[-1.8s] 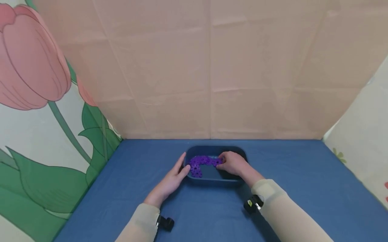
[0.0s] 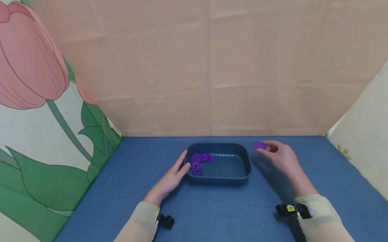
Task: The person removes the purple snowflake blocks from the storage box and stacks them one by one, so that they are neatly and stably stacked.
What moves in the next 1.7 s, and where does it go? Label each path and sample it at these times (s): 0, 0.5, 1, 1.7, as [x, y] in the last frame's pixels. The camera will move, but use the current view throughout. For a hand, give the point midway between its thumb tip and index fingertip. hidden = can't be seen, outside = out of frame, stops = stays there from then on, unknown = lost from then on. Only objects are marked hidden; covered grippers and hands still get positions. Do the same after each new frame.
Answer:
purple snowflake block: [260, 145] [264, 152] [266, 156] [265, 159]
right hand: [269, 146] [272, 153] [274, 157] [273, 160]

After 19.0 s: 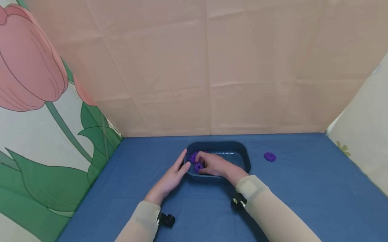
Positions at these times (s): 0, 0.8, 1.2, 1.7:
purple snowflake block: [198, 167] [199, 165] [205, 156] [220, 153]
right hand: [205, 167] [205, 166] [209, 157] [225, 154]

